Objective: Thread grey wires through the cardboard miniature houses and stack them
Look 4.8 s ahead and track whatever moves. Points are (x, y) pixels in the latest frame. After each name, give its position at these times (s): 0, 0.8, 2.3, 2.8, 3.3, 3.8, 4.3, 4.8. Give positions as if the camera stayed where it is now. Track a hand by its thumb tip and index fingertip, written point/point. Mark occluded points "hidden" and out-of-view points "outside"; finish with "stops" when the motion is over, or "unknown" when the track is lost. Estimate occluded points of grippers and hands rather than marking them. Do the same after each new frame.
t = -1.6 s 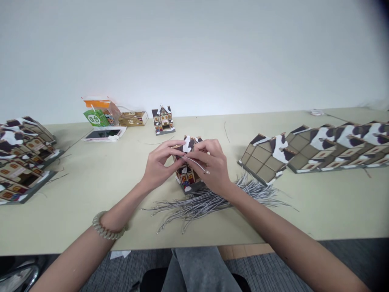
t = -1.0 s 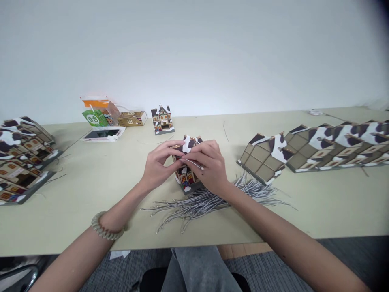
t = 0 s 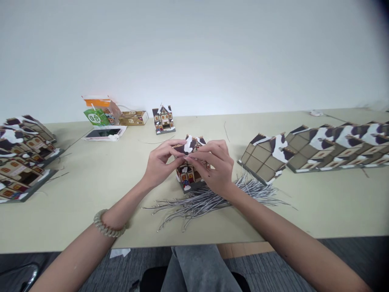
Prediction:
left hand: (185, 158)/(185, 160) (187, 160)/(189, 156) (188, 157)/(190, 158) (187, 158)/(190, 158) (187, 159)/(190, 158) (183, 169)/(186, 143) (189, 164)/(189, 145) (190, 163)/(189, 145)

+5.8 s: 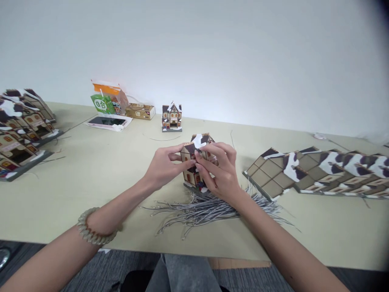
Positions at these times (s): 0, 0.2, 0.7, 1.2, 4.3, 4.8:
cardboard miniature house with snowy roof: (198, 165) (197, 166) (196, 159) (164, 163) outside hidden
thin grey wire: (196, 161) (196, 161) (187, 166) (180, 170) hidden hidden
left hand: (199, 162)/(199, 147) (199, 164)/(197, 147) (201, 159)/(192, 140) (151, 163)/(142, 143) outside outside
right hand: (200, 166)/(192, 157) (199, 166)/(192, 157) (209, 159)/(204, 147) (209, 160)/(203, 149) (200, 166)/(193, 156) (199, 167)/(192, 158)

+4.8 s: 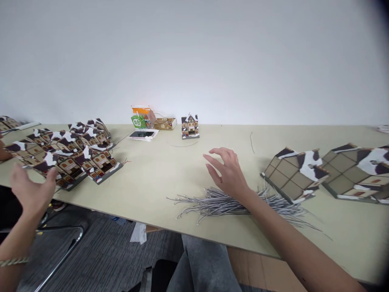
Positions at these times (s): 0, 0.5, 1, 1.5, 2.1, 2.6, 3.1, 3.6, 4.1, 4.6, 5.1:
cardboard miniature house with snowy roof: (294, 174) (294, 174) (294, 174) (294, 174) (306, 171) (269, 119) (194, 155) (188, 151) stops
cardboard miniature house with snowy roof: (98, 165) (90, 167) (74, 171) (98, 167) stops
thin grey wire: hidden hidden hidden hidden hidden hidden hidden hidden (214, 176) (227, 152) (224, 143)
left hand: (63, 168)/(31, 159) (89, 169)/(72, 162) (75, 173)/(58, 168) unknown
right hand: (209, 166)/(203, 158) (210, 166)/(203, 157) (209, 166)/(204, 158) (208, 166)/(202, 159) (206, 163)/(203, 157) (210, 168)/(206, 166) (207, 196)/(209, 193) (206, 195)/(207, 196) (209, 165)/(212, 169) (247, 135)/(246, 134) (216, 150)/(212, 152)

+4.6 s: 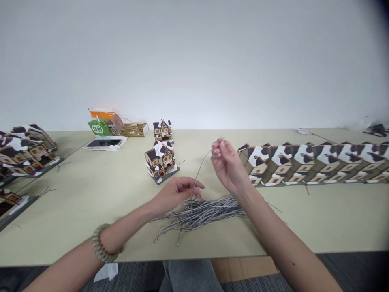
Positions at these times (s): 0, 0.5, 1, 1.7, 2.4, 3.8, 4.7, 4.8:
cardboard miniature house with snowy roof: (161, 162) (161, 162) (161, 162) (162, 162) (185, 171) (191, 177) stops
thin grey wire: (203, 161) (199, 151) (212, 157) (214, 160) (215, 164) (218, 193) (213, 194) (213, 194)
left hand: (202, 189)/(203, 189) (183, 165)/(184, 171) (189, 172)/(186, 179) (167, 160)/(153, 137) (182, 168)/(180, 161) (191, 176)/(188, 166) (189, 175)/(181, 153) (189, 176)/(184, 154)
right hand: (220, 143)/(219, 141) (192, 159)/(188, 161) (191, 161)/(190, 167) (194, 160)/(196, 160) (192, 164)/(192, 164) (192, 168)/(189, 169) (188, 169)/(183, 171) (188, 168)/(184, 171)

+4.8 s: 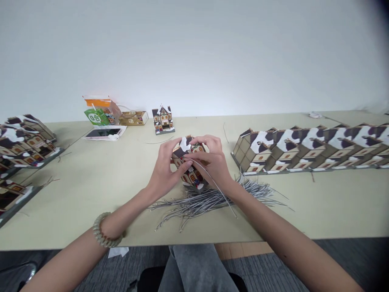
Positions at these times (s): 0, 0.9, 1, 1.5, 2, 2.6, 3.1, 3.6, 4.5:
thin grey wire: (215, 182) (209, 189) (206, 183) (219, 164) (219, 145) (220, 142) (219, 146) (219, 158) (216, 168)
left hand: (189, 164)/(184, 141) (189, 158)/(189, 157) (188, 157)/(188, 155) (189, 160)/(188, 148) (188, 159)/(189, 155) (188, 159)/(188, 154) (188, 159)/(189, 152) (187, 158)/(188, 156) (189, 162)/(190, 156)
right hand: (189, 156)/(184, 158) (191, 158)/(183, 154) (190, 162)/(184, 156) (197, 155)/(192, 157) (198, 151)/(194, 158) (198, 150)/(193, 157) (197, 152)/(192, 157) (192, 155)/(190, 158) (193, 156)/(190, 161)

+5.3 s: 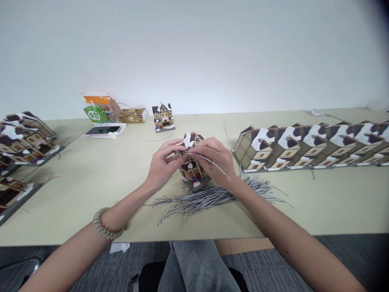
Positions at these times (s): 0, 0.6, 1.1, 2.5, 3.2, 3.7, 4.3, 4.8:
thin grey wire: (210, 161) (200, 166) (196, 163) (203, 149) (203, 150) (203, 150) (196, 155) (195, 156)

